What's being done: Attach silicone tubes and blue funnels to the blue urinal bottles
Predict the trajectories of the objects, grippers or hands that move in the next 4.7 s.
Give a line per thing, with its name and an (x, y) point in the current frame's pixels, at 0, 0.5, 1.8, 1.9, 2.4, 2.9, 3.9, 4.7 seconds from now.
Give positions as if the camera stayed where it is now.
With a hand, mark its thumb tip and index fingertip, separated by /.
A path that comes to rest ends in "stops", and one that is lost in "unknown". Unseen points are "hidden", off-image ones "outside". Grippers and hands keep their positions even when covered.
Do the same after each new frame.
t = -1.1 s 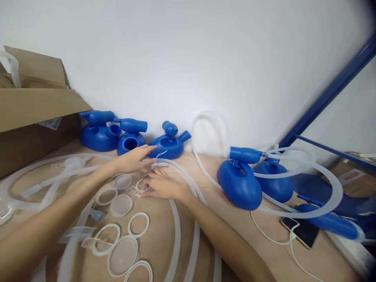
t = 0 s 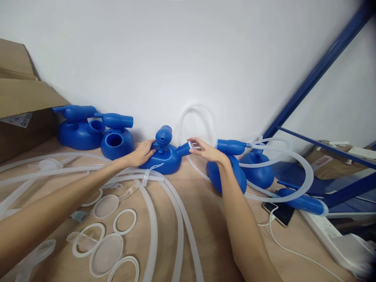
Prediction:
blue urinal bottle: (163, 160) (162, 161) (163, 160) (162, 161) (162, 162) (165, 163) (174, 165) (169, 163)
blue funnel with clip handle: (164, 136) (164, 136) (164, 136) (164, 136) (164, 138) (169, 139) (180, 141) (175, 136)
white silicone ring: (190, 146) (191, 147) (190, 147) (190, 146) (192, 152) (190, 157) (185, 169) (184, 163)
white silicone ring: (125, 222) (125, 222) (125, 222) (125, 222) (133, 221) (205, 136) (195, 142) (188, 135)
right hand: (189, 150)/(186, 141) (182, 152)/(185, 140) (181, 147)/(190, 137) (177, 149)/(184, 140) (135, 226)/(140, 221) (206, 128)/(205, 135) (194, 136)/(189, 131) (183, 152)/(183, 141)

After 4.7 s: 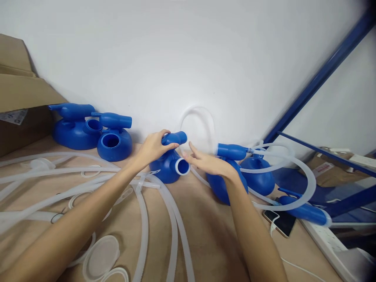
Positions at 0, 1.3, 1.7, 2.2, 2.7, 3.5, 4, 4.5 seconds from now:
blue urinal bottle: (167, 167) (143, 161) (153, 164) stops
blue funnel with clip handle: (175, 139) (162, 141) stops
white silicone ring: (183, 166) (186, 156) stops
translucent silicone tube with end cap: (65, 171) (113, 168) (145, 132) (166, 110) (166, 112) (175, 114) (176, 142) (177, 182)
left hand: (179, 144)/(172, 133) (153, 150)/(152, 136) (153, 139)/(152, 117) (159, 112)/(152, 105) (163, 115)/(161, 110) (167, 119)/(164, 118) (194, 133)/(198, 124) (154, 138)/(153, 135)
right hand: (182, 156)/(182, 143) (155, 169)/(147, 163) (194, 140)/(190, 129) (222, 126)/(230, 129) (189, 141)/(197, 136) (218, 165)/(200, 135) unknown

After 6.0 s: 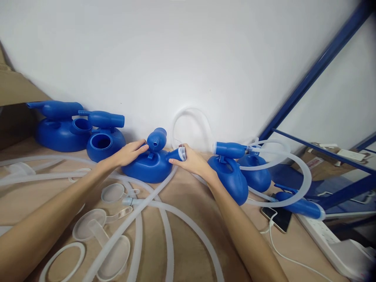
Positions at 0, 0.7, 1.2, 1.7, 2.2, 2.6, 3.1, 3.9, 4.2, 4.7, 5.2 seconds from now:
translucent silicone tube with end cap: (150, 199) (151, 204) (151, 203) (150, 201) (151, 201) (151, 203) (152, 205) stops
right hand: (170, 160)/(180, 145) (171, 159)/(174, 138) (168, 160)/(182, 144) (173, 156)/(179, 146) (171, 157)/(178, 140) (169, 155)/(172, 139) (168, 159)/(173, 137) (166, 152)/(167, 151) (168, 146)/(168, 146) (169, 149)/(167, 151) (170, 151)/(169, 154)

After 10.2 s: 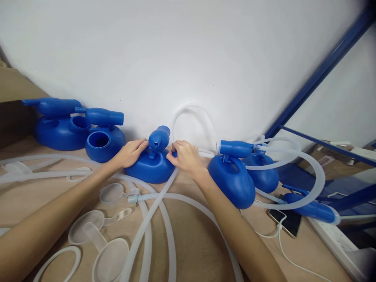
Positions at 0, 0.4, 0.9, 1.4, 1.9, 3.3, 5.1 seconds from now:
blue urinal bottle: (150, 167) (151, 167) (151, 167) (149, 166) (146, 167) (145, 166) (158, 166)
blue funnel with clip handle: (159, 139) (159, 139) (159, 139) (159, 139) (160, 139) (166, 138) (208, 116)
translucent round lid with strap: (86, 227) (86, 227) (86, 227) (86, 227) (86, 227) (86, 227) (93, 221)
left hand: (149, 141)/(147, 150) (149, 141)/(148, 150) (149, 141)/(147, 150) (149, 141)/(148, 150) (149, 142)/(148, 150) (159, 150)/(160, 144) outside/(93, 234)
right hand: (172, 151)/(172, 153) (171, 152)/(172, 153) (172, 152)/(173, 152) (171, 151)/(172, 153) (171, 149)/(173, 153) (162, 144)/(169, 128) (232, 110)/(226, 108)

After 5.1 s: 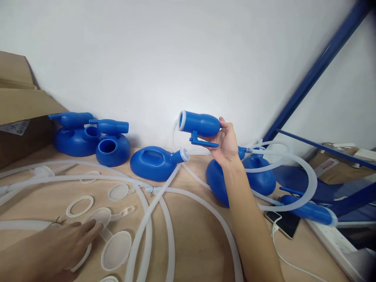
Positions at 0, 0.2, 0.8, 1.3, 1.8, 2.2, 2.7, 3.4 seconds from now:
blue funnel with clip handle: (200, 125) (198, 127) (192, 132) (187, 137) (179, 141) (172, 145) (157, 144) (167, 155)
white silicone ring: (182, 120) (177, 127) (171, 136) (168, 140) (161, 144) (152, 140) (133, 133) (149, 150)
translucent round lid with strap: (100, 219) (102, 219) (112, 214) (121, 209) (130, 138) (147, 143) (129, 133) (143, 150)
left hand: (62, 273)/(100, 231) (67, 266)/(107, 225) unknown
right hand: (219, 119)/(215, 117) (217, 120)/(216, 113) (208, 123)/(207, 112) (201, 122)/(195, 121) (191, 127)/(192, 119) (182, 130)/(166, 142) (172, 159)/(168, 157) (173, 160)/(160, 149)

